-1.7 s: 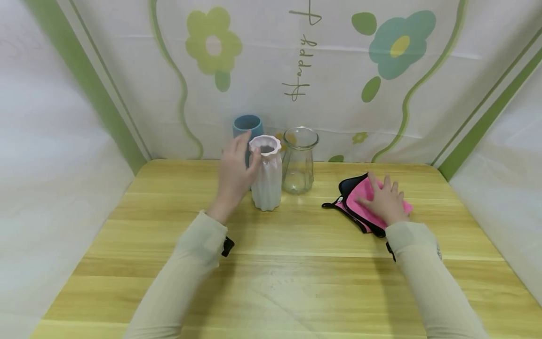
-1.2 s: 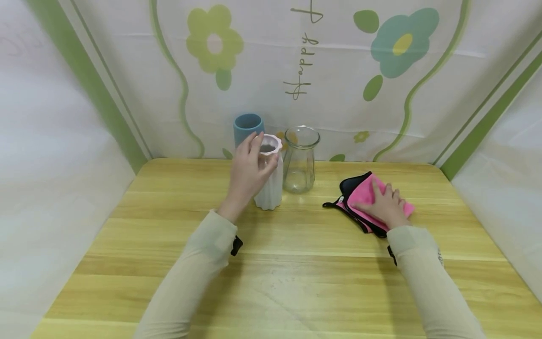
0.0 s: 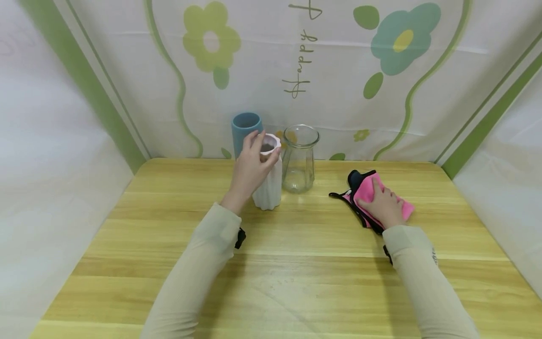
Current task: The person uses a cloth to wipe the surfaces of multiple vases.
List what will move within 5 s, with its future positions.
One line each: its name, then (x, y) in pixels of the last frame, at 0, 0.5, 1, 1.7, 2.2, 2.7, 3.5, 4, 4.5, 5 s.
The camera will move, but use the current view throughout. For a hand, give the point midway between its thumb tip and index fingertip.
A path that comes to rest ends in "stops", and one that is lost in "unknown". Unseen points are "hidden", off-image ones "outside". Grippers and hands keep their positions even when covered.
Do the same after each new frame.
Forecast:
white ribbed vase: (267, 174) (267, 174) (267, 174) (267, 175) (267, 174) (268, 174) (277, 177) (281, 180) stops
pink cloth with black trim: (373, 200) (373, 199) (372, 199) (366, 192) (362, 183) (345, 181) (320, 187) (310, 191) (300, 193) (301, 193)
left hand: (272, 139) (272, 139) (272, 140) (272, 141) (272, 142) (273, 142) (282, 146) (290, 148) stops
right hand: (367, 189) (368, 186) (368, 183) (362, 174) (365, 167) (348, 166) (319, 172) (308, 175) (299, 171) (300, 176)

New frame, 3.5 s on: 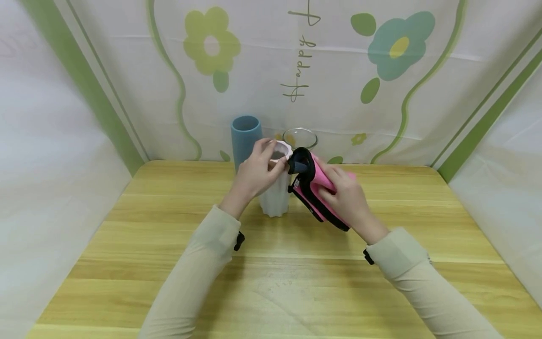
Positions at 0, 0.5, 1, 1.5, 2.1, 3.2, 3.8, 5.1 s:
pink cloth with black trim: (318, 189) (309, 193) (298, 195) (299, 196) (307, 213) (309, 195) (309, 209) (306, 197)
left hand: (281, 149) (289, 151) stops
right hand: (317, 174) (306, 177) (298, 173) (298, 179) (303, 192) (307, 174) (306, 188) (305, 174)

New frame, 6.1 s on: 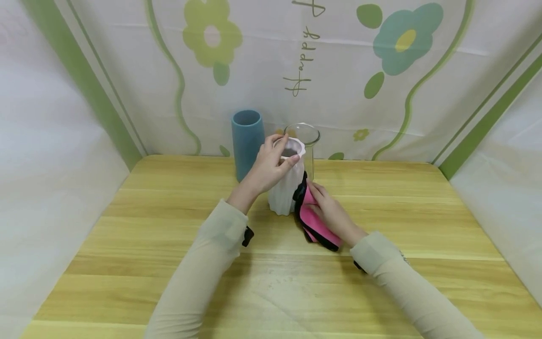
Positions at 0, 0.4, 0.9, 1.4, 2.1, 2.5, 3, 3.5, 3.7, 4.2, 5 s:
pink cloth with black trim: (313, 215) (312, 197) (309, 193) (311, 213) (313, 191) (311, 194) (313, 205) (314, 192) (310, 193) (315, 212) (311, 194)
right hand: (307, 192) (311, 177) (308, 174) (307, 190) (311, 169) (309, 175) (310, 185) (309, 174) (307, 176) (307, 193) (308, 175)

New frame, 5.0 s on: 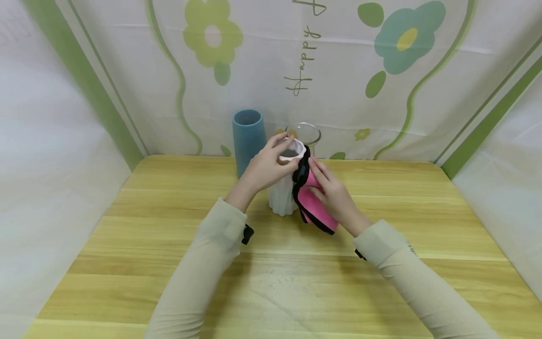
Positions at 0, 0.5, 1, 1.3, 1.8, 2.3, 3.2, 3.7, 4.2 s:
pink cloth with black trim: (312, 194) (312, 209) (311, 201) (309, 193) (309, 198) (312, 214) (307, 192) (305, 192) (307, 204)
right hand: (309, 175) (306, 189) (308, 181) (306, 173) (307, 181) (306, 192) (306, 172) (303, 175) (305, 184)

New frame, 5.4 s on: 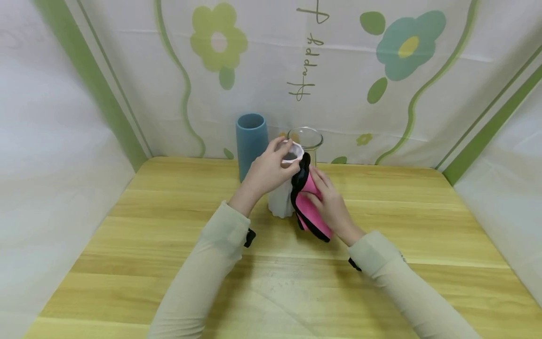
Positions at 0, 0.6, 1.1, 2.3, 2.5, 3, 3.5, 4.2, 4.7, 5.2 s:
pink cloth with black trim: (308, 201) (307, 198) (311, 216) (305, 205) (308, 217) (307, 200) (302, 197) (308, 206) (301, 195) (304, 214)
right hand: (307, 180) (304, 180) (304, 193) (303, 183) (303, 192) (304, 177) (300, 178) (302, 185) (299, 176) (299, 191)

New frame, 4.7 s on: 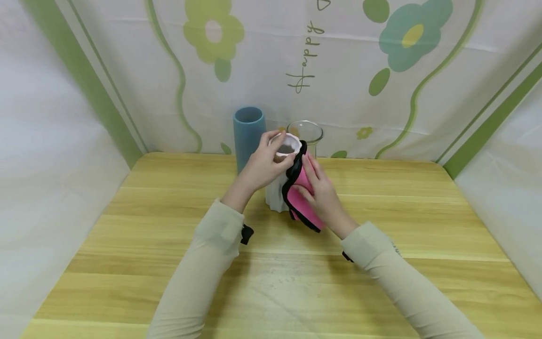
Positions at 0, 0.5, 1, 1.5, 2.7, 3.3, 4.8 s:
pink cloth with black trim: (302, 190) (304, 210) (305, 198) (304, 195) (303, 191) (306, 210) (304, 197)
right hand: (299, 171) (299, 186) (303, 175) (302, 174) (302, 169) (301, 184) (301, 176)

